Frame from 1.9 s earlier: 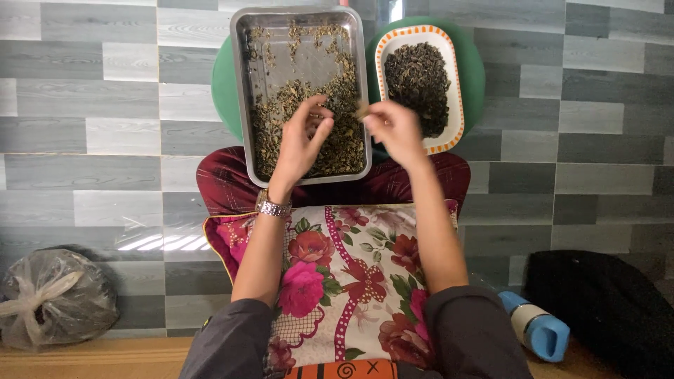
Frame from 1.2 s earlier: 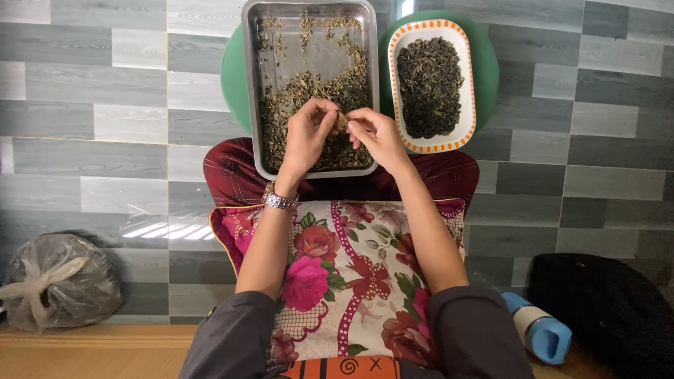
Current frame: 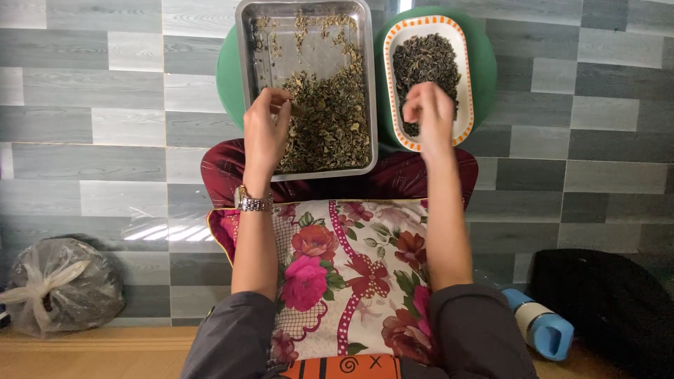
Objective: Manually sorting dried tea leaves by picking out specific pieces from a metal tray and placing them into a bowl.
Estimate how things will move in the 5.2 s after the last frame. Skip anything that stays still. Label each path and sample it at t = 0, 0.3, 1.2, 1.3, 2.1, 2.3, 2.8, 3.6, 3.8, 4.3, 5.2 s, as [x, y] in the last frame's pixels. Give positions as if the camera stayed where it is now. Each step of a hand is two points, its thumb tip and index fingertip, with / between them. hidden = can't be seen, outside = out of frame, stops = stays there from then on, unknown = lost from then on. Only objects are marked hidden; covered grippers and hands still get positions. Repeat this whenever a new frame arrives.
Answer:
left hand: [287, 105]/[290, 98] [292, 122]/[292, 118] [316, 152]/[303, 129] [312, 150]/[300, 129] [315, 132]/[315, 116] [318, 110]/[311, 112] [334, 95]/[325, 89] [329, 113]/[326, 114] [328, 119]/[327, 119] [333, 124]/[322, 120] [295, 116]/[293, 117]
right hand: [424, 83]/[407, 101] [444, 87]/[436, 89] [337, 154]/[336, 120] [333, 150]/[334, 118] [338, 141]/[333, 124] [345, 111]/[340, 104] [344, 110]/[343, 102] [335, 110]/[334, 111] [329, 113]/[331, 117] [337, 115]/[335, 116] [452, 88]/[456, 79]

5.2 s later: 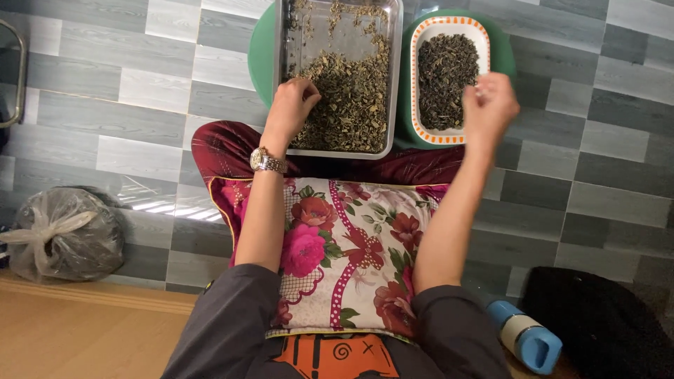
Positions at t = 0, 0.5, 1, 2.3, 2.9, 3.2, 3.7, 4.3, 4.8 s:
left hand: [320, 96]/[317, 97] [319, 104]/[317, 104] [321, 97]/[319, 99] [344, 84]/[352, 92] [324, 76]/[323, 81] [326, 83]/[326, 86] [335, 90]/[330, 90] [325, 129]/[302, 96] [336, 118]/[323, 76]
right hand: [473, 87]/[478, 78] [365, 99]/[361, 94] [366, 97]/[365, 95] [362, 90]/[360, 89] [474, 93]/[477, 90] [379, 110]/[373, 100] [362, 105]/[361, 97] [342, 114]/[352, 83] [337, 123]/[341, 80]

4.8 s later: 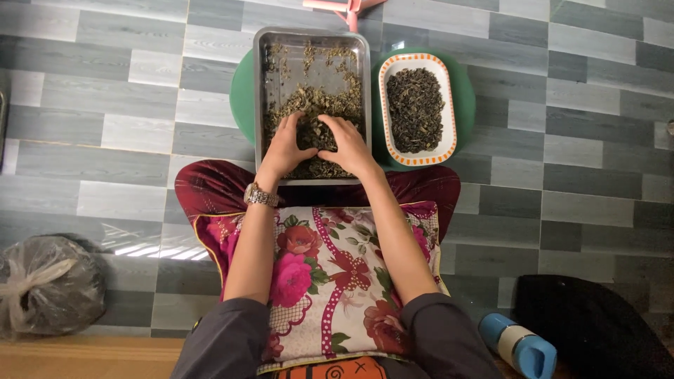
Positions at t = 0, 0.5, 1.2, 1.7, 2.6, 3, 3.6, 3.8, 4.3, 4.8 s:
left hand: [316, 150]/[302, 112] [319, 136]/[312, 103] [319, 132]/[315, 112] [321, 130]/[317, 111] [322, 131]/[327, 116] [323, 127]/[324, 127] [317, 116]/[318, 121] [313, 117]/[316, 122] [312, 127]/[314, 128] [335, 129]/[332, 116]
right hand: [318, 154]/[319, 115] [320, 140]/[324, 109] [325, 129]/[326, 114] [328, 126]/[322, 118] [325, 126]/[327, 123] [329, 123]/[327, 124] [332, 122]/[330, 119] [336, 119]/[334, 116] [337, 120]/[335, 118] [344, 120]/[339, 115]

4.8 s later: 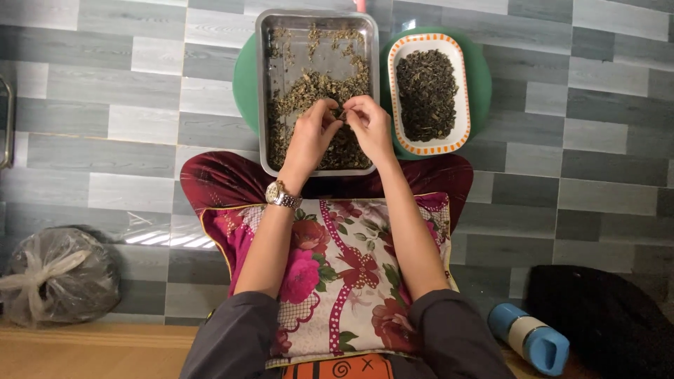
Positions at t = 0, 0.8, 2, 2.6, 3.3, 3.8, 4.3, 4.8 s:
left hand: [340, 120]/[336, 107] [346, 124]/[343, 119] [347, 99]/[343, 99] [312, 129]/[307, 119] [324, 126]/[320, 111] [326, 121]/[326, 110] [322, 116]/[321, 107] [316, 111]/[322, 109]
right hand: [349, 110]/[344, 105] [386, 98]/[387, 94] [452, 99]/[451, 97] [341, 123]/[333, 110] [337, 122]/[332, 106] [330, 119]/[327, 109] [334, 113]/[331, 105] [336, 112]/[333, 106]

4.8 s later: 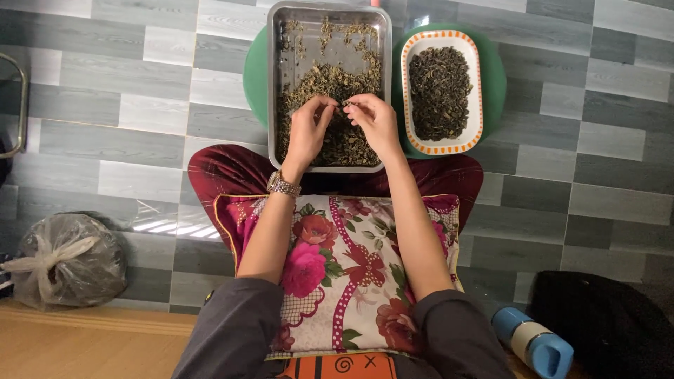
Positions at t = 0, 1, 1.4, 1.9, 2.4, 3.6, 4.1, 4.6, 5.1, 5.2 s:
left hand: [330, 104]/[336, 102] [325, 108]/[325, 102] [338, 116]/[333, 116] [335, 104]/[337, 106] [336, 109]/[338, 111] [343, 111]/[342, 109] [315, 92]/[316, 95] [311, 93]/[310, 95] [318, 96]/[317, 95] [320, 99]/[318, 96]
right hand: [350, 107]/[347, 100] [343, 118]/[342, 111] [346, 118]/[346, 114] [352, 104]/[350, 106] [351, 106]/[349, 105] [346, 109]/[346, 111] [441, 101]/[447, 94] [343, 106]/[338, 95] stops

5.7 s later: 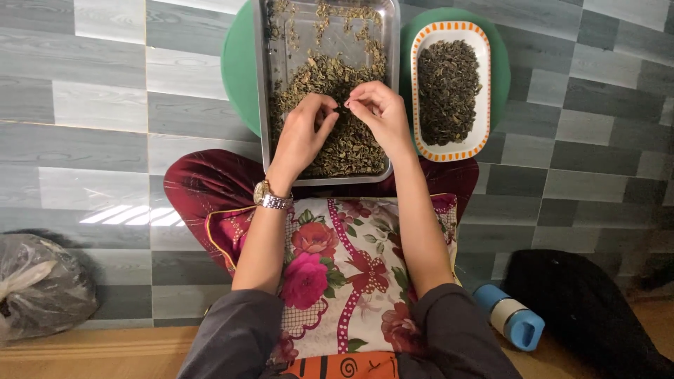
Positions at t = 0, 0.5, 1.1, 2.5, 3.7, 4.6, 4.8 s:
left hand: [336, 113]/[336, 105] [321, 111]/[316, 102] [316, 118]/[312, 102] [308, 118]/[307, 120] [328, 118]/[323, 118] [372, 117]/[378, 113] [364, 116]/[367, 115]
right hand: [348, 102]/[349, 94] [483, 94]/[473, 89] [340, 103]/[344, 100] [475, 113]/[482, 113] [352, 118]/[350, 116] [377, 120]/[371, 114] [377, 121]/[370, 113]

